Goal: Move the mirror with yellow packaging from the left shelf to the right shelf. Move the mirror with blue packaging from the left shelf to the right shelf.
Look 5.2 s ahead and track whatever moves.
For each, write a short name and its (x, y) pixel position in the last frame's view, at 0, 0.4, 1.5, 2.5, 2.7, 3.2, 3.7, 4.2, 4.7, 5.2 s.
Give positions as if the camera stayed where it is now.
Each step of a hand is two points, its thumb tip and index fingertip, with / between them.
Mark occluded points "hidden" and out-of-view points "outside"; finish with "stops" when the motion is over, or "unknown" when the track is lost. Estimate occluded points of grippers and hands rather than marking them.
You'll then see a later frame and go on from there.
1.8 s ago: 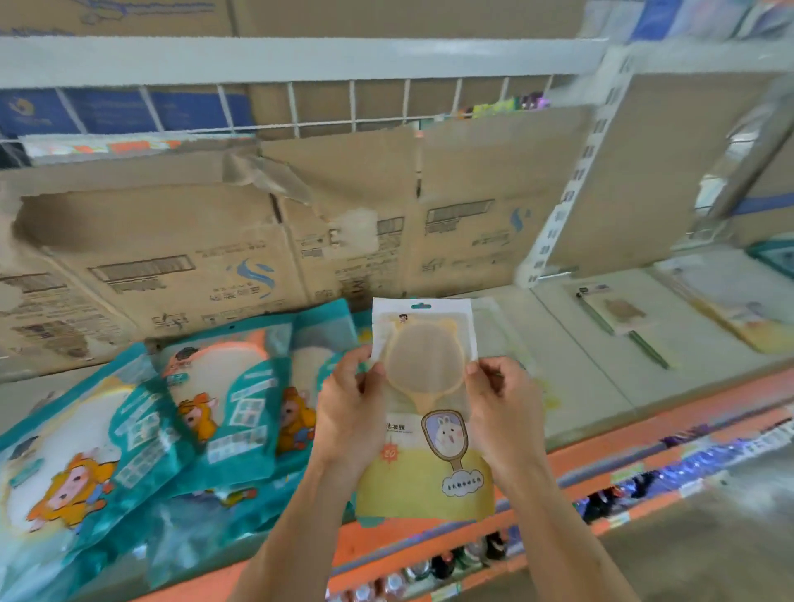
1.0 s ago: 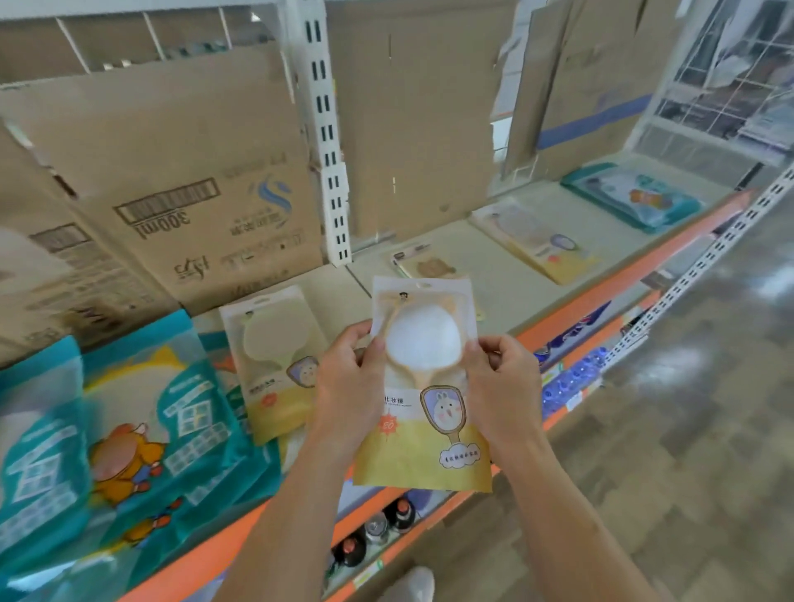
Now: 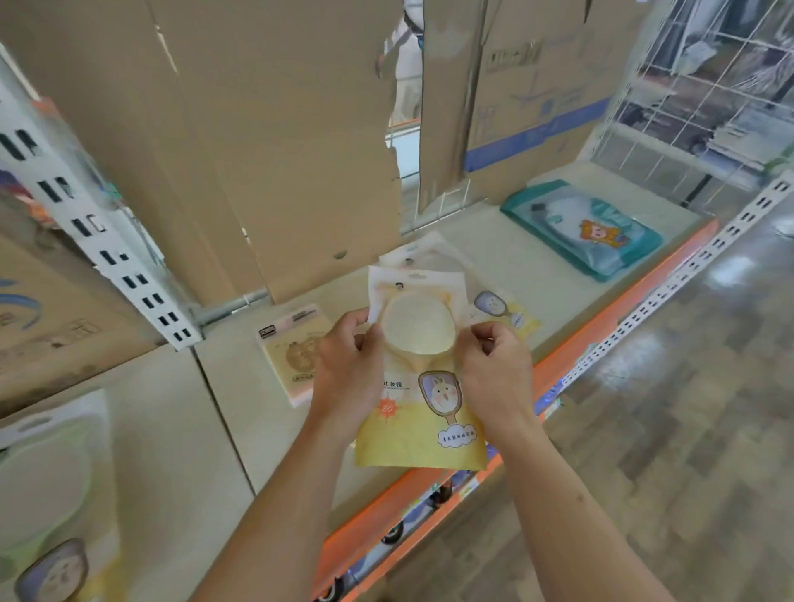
hand mirror in yellow and white packaging: (419, 370) (458, 338) (459, 304) (449, 294) stops
left hand: (371, 322)/(375, 309) (406, 306)/(401, 291) (422, 297)/(425, 311) (390, 309)/(413, 327) (335, 345)/(352, 344) (152, 565)/(184, 549) outside outside outside outside
right hand: (465, 326)/(455, 332) (490, 295)/(486, 309) (477, 259)/(466, 261) (430, 267)/(420, 272) (383, 298)/(372, 306) (259, 444)/(238, 456) outside outside outside outside

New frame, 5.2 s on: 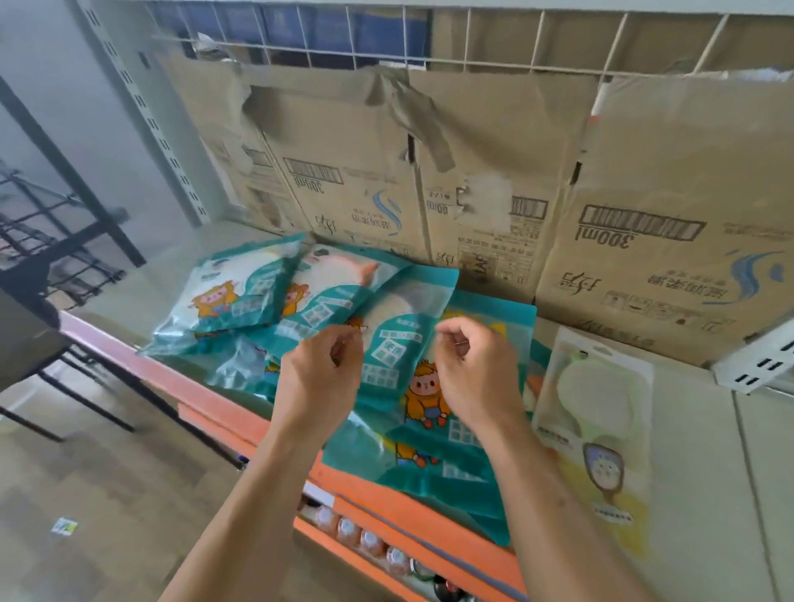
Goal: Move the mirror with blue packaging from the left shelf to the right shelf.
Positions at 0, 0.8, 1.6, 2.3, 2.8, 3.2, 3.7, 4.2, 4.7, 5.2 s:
yellow-rimmed mirror in teal-blue packaging: (238, 289) (235, 287) (294, 314) (316, 327) (321, 331) (384, 370) (478, 436) (622, 560) outside outside
left hand: (352, 333)/(365, 336) (256, 312)/(247, 284) (316, 343)/(308, 347) (244, 277)/(253, 287) (243, 257)/(257, 279) (307, 285)/(324, 291) (407, 336)/(421, 314) (564, 439)/(586, 410) (790, 502)/outside outside
right hand: (443, 328)/(432, 327) (355, 295)/(349, 291) (362, 280)/(360, 281) (346, 299)/(343, 320) (373, 311)/(365, 325) (458, 363)/(443, 376) (596, 462)/(572, 464) outside outside outside

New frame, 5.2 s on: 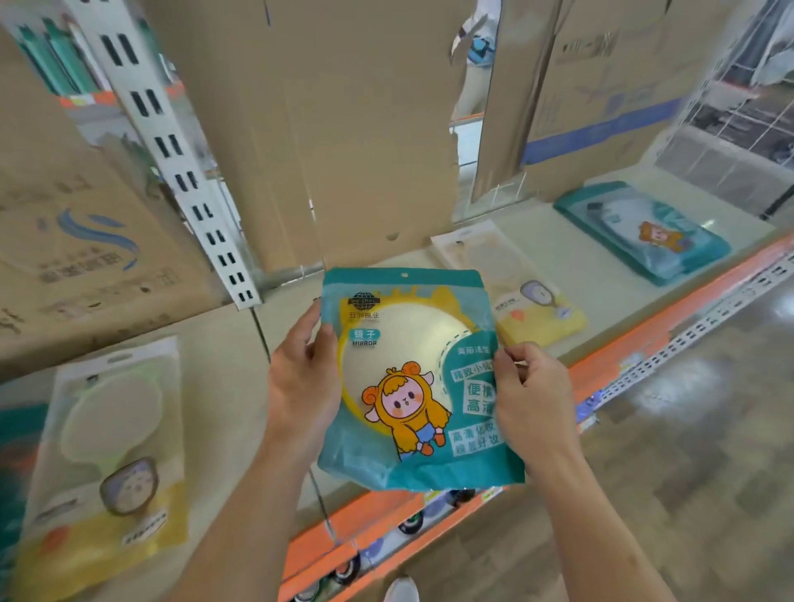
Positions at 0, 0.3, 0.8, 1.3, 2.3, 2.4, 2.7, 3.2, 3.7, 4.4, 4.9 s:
yellow-rimmed mirror in teal-blue packaging: (413, 377) (451, 344) (505, 321) (587, 310) (636, 259) (634, 256) (626, 248) (614, 248) (618, 243) (616, 244) (612, 233)
left hand: (322, 323)/(337, 297) (381, 283)/(402, 267) (452, 257)/(469, 237) (550, 254)/(569, 232) (614, 230)/(607, 217) (612, 230)/(607, 215) (609, 223)/(603, 214) (595, 218)/(592, 218) (624, 216)/(615, 230) (619, 215)/(618, 233) (636, 240)/(609, 236)
right hand: (499, 346)/(485, 360) (535, 311)/(522, 322) (594, 287)/(584, 301) (678, 275)/(673, 289) (717, 214)/(710, 227) (715, 214)/(704, 223) (707, 209)/(687, 209) (688, 203)/(672, 205) (686, 211)/(680, 196) (685, 208)/(671, 209) (701, 197)/(689, 191)

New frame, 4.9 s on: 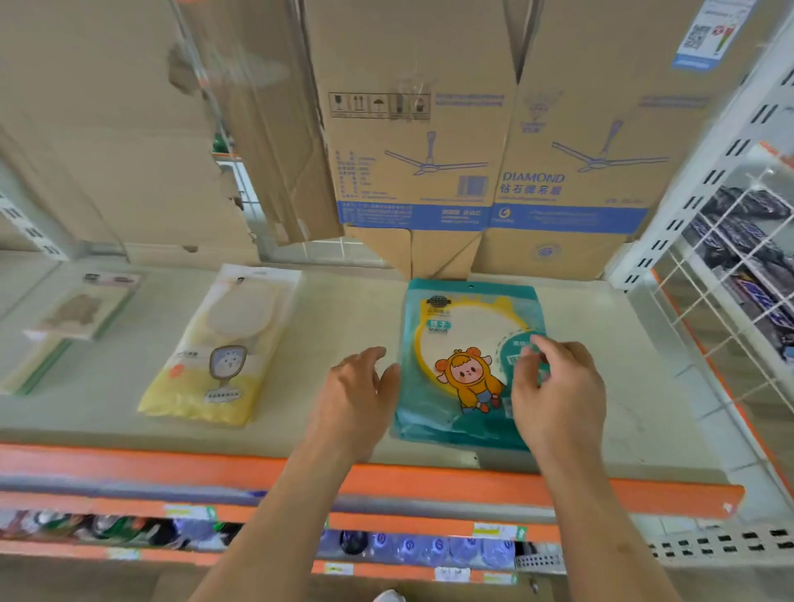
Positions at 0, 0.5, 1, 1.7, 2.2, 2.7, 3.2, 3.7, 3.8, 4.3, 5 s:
left hand: (388, 360)/(383, 341) (256, 388)/(256, 361) (100, 427)/(102, 396) (16, 469)/(65, 430) (27, 379)/(16, 377) outside outside outside outside outside outside
right hand: (529, 349)/(535, 335) (364, 383)/(380, 340) (138, 410)/(163, 368) (27, 364)/(47, 350) (63, 292)/(93, 275) (69, 267)/(107, 254) outside/(5, 263) outside outside outside outside

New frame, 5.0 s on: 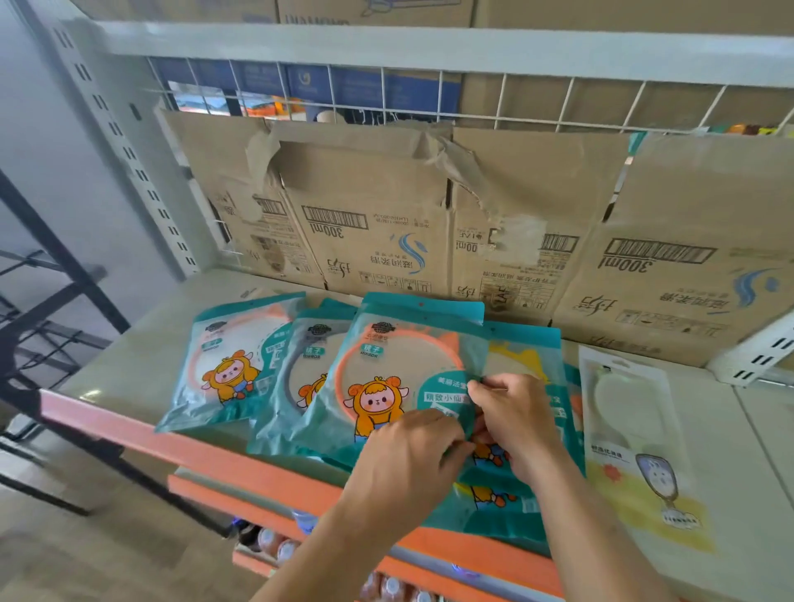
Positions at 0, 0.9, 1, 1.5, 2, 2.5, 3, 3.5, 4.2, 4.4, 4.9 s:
orange-rimmed mirror in teal-blue packaging: (399, 391) (423, 406) (430, 405) (511, 423) (646, 453) outside outside outside outside outside outside
left hand: (471, 442)/(450, 453) (340, 369)/(343, 406) (350, 362)/(357, 398) (431, 363)/(450, 387) (572, 383)/(589, 394) outside outside outside outside outside outside
right hand: (470, 382)/(468, 405) (507, 372)/(499, 387) (519, 371)/(508, 382) (618, 397)/(603, 411) (781, 439)/(762, 453) outside outside outside outside outside outside

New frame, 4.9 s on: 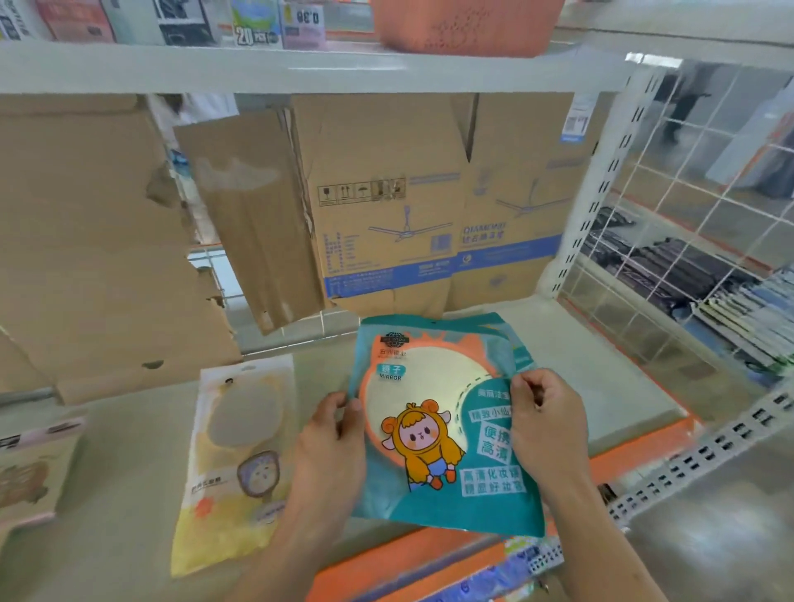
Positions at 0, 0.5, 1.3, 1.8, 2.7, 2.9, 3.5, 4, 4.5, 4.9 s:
orange-rimmed mirror in teal-blue packaging: (440, 422) (480, 405) (477, 395) (475, 392) (484, 389) (482, 383) stops
left hand: (352, 395)/(368, 400) (421, 392)/(434, 391) (436, 391)/(445, 396) (431, 387)/(447, 413) (453, 384)/(421, 371) (447, 390)/(415, 373) (344, 455)/(328, 434) (111, 577)/(108, 538) outside outside
right hand: (514, 373)/(505, 386) (544, 352)/(539, 356) (526, 352)/(526, 340) (527, 355)/(522, 348) (523, 334)/(521, 310) (501, 338)/(496, 312) (404, 381)/(392, 365) (224, 460)/(220, 436) (31, 566)/(29, 538) outside

